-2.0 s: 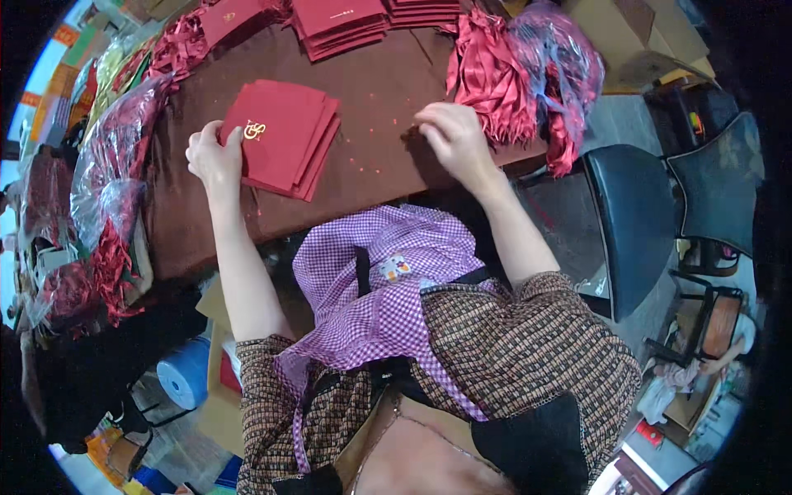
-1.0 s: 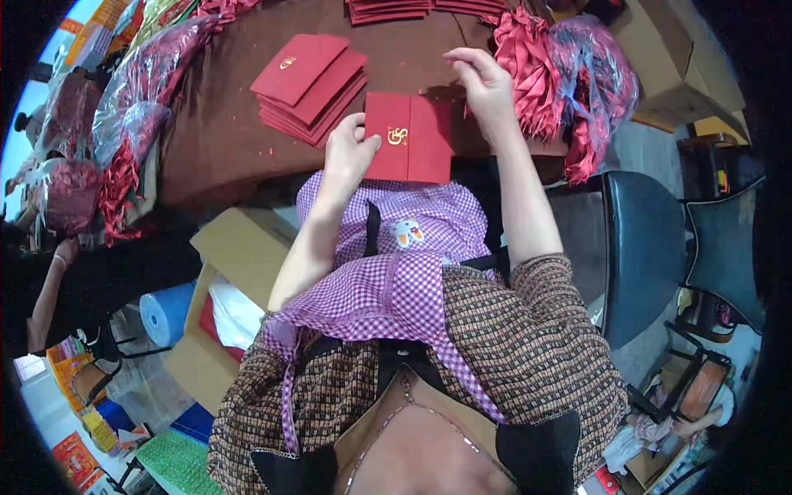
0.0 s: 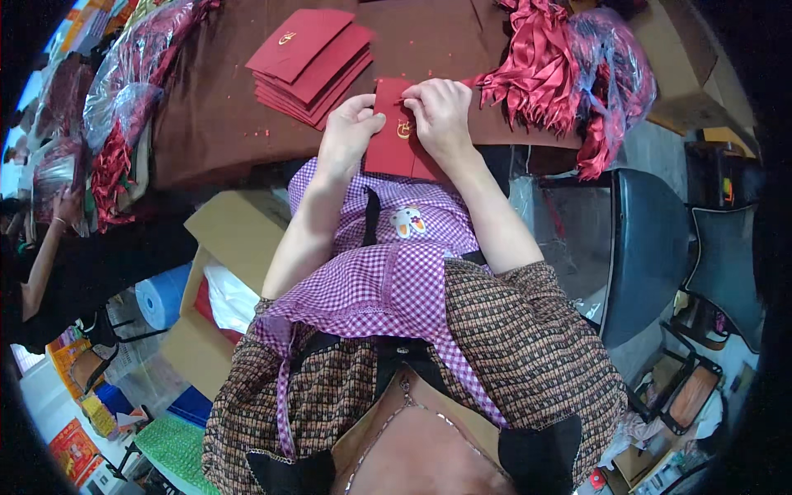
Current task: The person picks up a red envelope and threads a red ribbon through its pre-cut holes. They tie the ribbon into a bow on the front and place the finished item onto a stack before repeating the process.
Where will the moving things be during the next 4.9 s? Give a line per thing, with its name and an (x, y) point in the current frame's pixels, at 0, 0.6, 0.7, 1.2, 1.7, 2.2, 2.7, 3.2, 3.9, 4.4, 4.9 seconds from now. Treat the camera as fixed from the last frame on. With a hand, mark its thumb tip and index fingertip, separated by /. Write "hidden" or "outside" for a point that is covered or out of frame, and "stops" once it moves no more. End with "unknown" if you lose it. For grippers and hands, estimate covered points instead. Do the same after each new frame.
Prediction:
red paper gift envelope with gold logo: (406, 132) (406, 132) (405, 133) (403, 134) (411, 131) (411, 132) (411, 134) (413, 137) (419, 138) (438, 124) (413, 134)
red satin ribbon: (471, 82) (474, 82) (472, 83) (474, 84) (472, 89) (470, 89) (469, 91) (470, 86) (418, 111) (391, 99) (385, 103)
left hand: (384, 117)/(385, 99) (385, 117)/(388, 96) (385, 117)/(388, 96) (388, 119)/(391, 98) (389, 118)/(384, 97) (389, 116)/(385, 97) (384, 116)/(381, 98) (381, 117)/(388, 103) (379, 112)/(379, 108) (329, 115)/(341, 118) (345, 139)/(336, 116)
right hand: (408, 102)/(409, 98) (403, 104)/(406, 97) (403, 105)/(405, 98) (402, 107)/(403, 101) (402, 110)/(405, 105) (396, 107)/(401, 104) (396, 106)/(403, 98) (402, 107)/(406, 104) (416, 91)/(416, 85) (446, 79)/(445, 76) (400, 86)/(401, 82)

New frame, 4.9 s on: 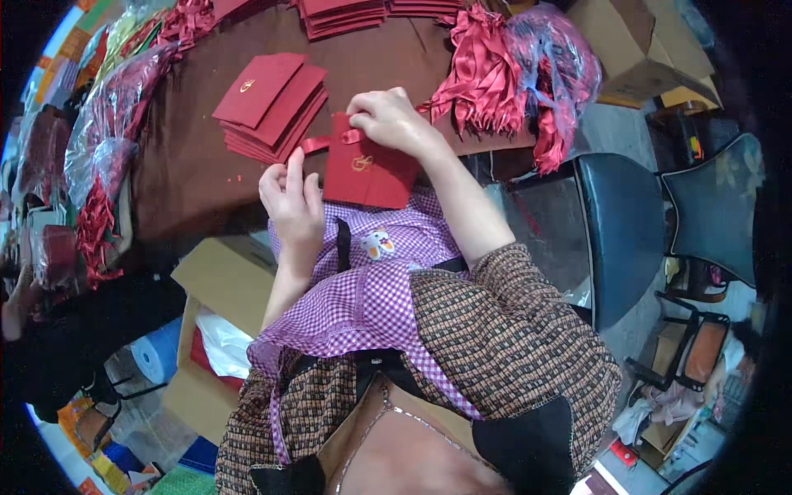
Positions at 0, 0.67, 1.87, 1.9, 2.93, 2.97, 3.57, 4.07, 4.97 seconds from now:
red paper gift envelope with gold logo: (372, 162) (367, 165) (377, 147) (377, 147) (366, 127) (366, 127) (366, 126) (368, 120) (379, 130)
red satin ribbon: (343, 137) (340, 138) (382, 93) (381, 93) (345, 119) (346, 119) (346, 119) (342, 113) (354, 118)
left hand: (310, 176)/(299, 156) (330, 171)/(320, 164) (328, 152)/(327, 140) (328, 153)/(328, 140) (331, 156)/(330, 140) (329, 156)/(329, 140) (334, 159)/(331, 144) (334, 153)/(332, 138) (338, 158)/(336, 146)
right hand: (354, 119)/(355, 114) (350, 119)/(350, 114) (457, 72)/(436, 65) (458, 74)/(436, 64) (354, 152)/(354, 146) (354, 152)/(354, 146) (350, 154)/(354, 149) (350, 153)/(353, 151) (358, 157)/(360, 151)

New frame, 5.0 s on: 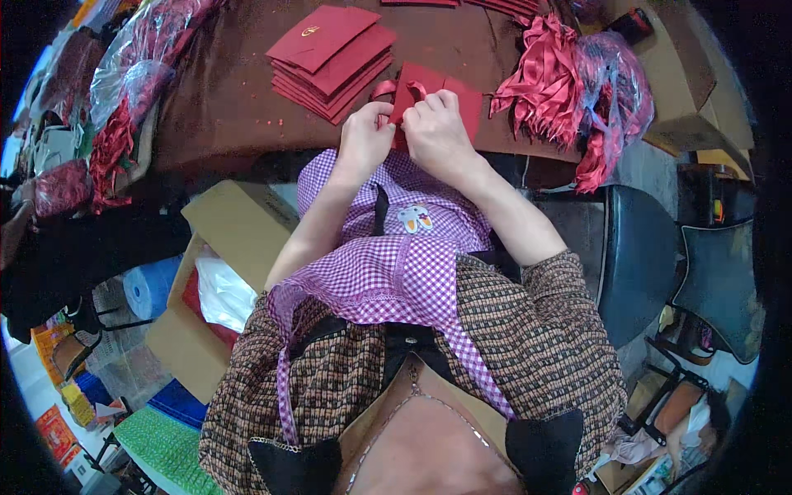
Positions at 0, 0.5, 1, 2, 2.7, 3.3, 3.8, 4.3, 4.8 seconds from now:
red paper gift envelope with gold logo: (437, 108) (438, 109) (439, 107) (436, 107) (442, 108) (443, 110) (444, 113) (446, 116) (443, 155)
red satin ribbon: (415, 89) (414, 90) (411, 89) (415, 89) (414, 89) (418, 94) (419, 93) (422, 96) (410, 117)
left hand: (388, 125)/(388, 113) (393, 125)/(396, 110) (393, 120)/(395, 109) (388, 126)/(386, 112) (394, 117)/(396, 108) (387, 119)/(394, 109) (391, 123)/(399, 110) (393, 128)/(401, 113) (402, 140)/(406, 134)

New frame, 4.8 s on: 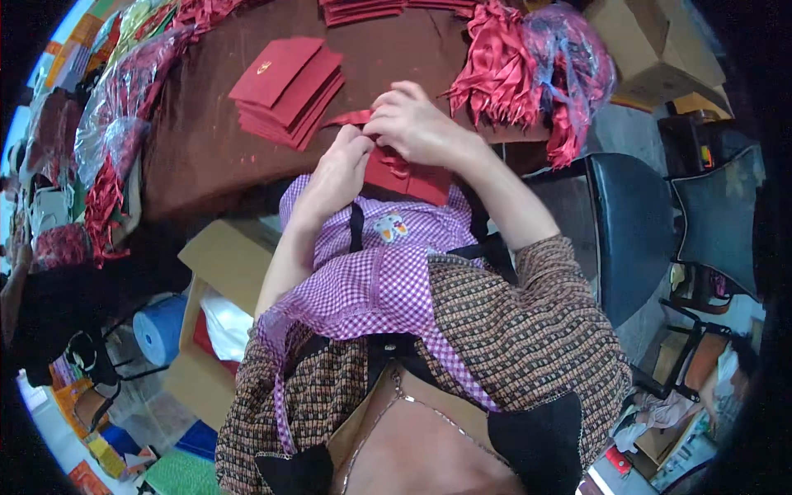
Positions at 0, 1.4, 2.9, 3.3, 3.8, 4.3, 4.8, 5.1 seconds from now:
red paper gift envelope with gold logo: (408, 161) (400, 167) (388, 134) stops
red satin ribbon: (370, 131) (417, 166) (337, 110) (339, 109) (337, 110) stops
left hand: (367, 154)/(370, 148) (350, 137)/(338, 113) (355, 125)/(355, 118) (355, 125)/(355, 115) (354, 125)/(352, 115) (357, 127)/(351, 117) (359, 132)/(359, 118) (357, 127)/(349, 114)
right hand: (385, 141)/(372, 134) (367, 123)/(352, 124) (431, 74)/(430, 71) (377, 112)/(371, 104) (370, 117)/(370, 112) (370, 117)/(370, 117) (373, 114)/(374, 111) (375, 112)/(375, 108)

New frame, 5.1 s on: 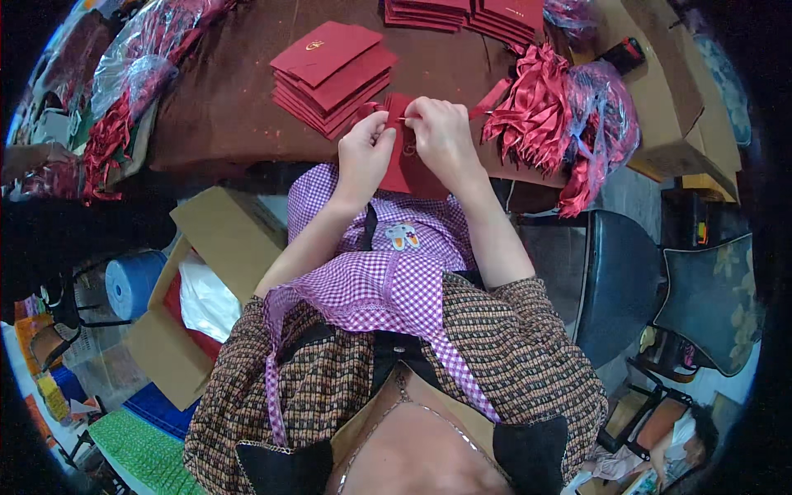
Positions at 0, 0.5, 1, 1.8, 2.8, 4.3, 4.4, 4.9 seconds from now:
red paper gift envelope with gold logo: (418, 148) (415, 148) (417, 147) (418, 158) (413, 172) (424, 159) (420, 157) (406, 142)
red satin ribbon: (370, 108) (368, 108) (370, 114) (370, 117) (378, 123) (397, 105) (389, 110) (373, 97)
red satin ribbon: (480, 106) (479, 108) (478, 108) (480, 123) (479, 136) (421, 117) (434, 119) (432, 111)
left hand: (391, 132)/(386, 117) (391, 131)/(385, 116) (393, 135)/(396, 123) (388, 133)/(390, 125) (393, 145)/(393, 139) (382, 168)/(377, 160) (374, 158)/(369, 151) (359, 143)/(351, 142)
right hand: (413, 121)/(414, 118) (407, 124)/(408, 122) (408, 127)/(412, 124) (412, 134)/(416, 125) (407, 135)/(405, 133) (435, 101)/(428, 95) (453, 94)/(447, 84) (494, 109)/(490, 107)

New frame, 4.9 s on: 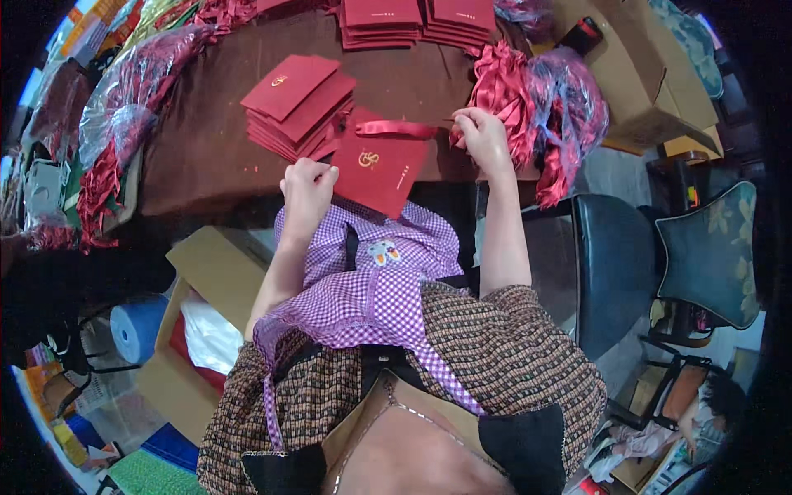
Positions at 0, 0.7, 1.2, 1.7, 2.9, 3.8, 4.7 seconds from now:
red paper gift envelope with gold logo: (377, 162) (380, 163) (385, 159) (392, 142) (389, 133) (395, 136) (397, 137)
red satin ribbon: (400, 129) (394, 121) (400, 110) (383, 121) (381, 116) (391, 115) (390, 123)
left hand: (333, 169)/(326, 170) (340, 170)/(332, 166) (337, 170)/(333, 163) (357, 164)/(353, 157) (353, 163)/(355, 148) (357, 163)/(355, 150) (365, 166)/(365, 156)
right hand: (459, 116)/(455, 115) (420, 119)/(431, 118) (446, 90)/(450, 74) (385, 153)/(381, 144) (383, 160)/(384, 153) (378, 159)/(382, 155) (378, 161)/(383, 159)

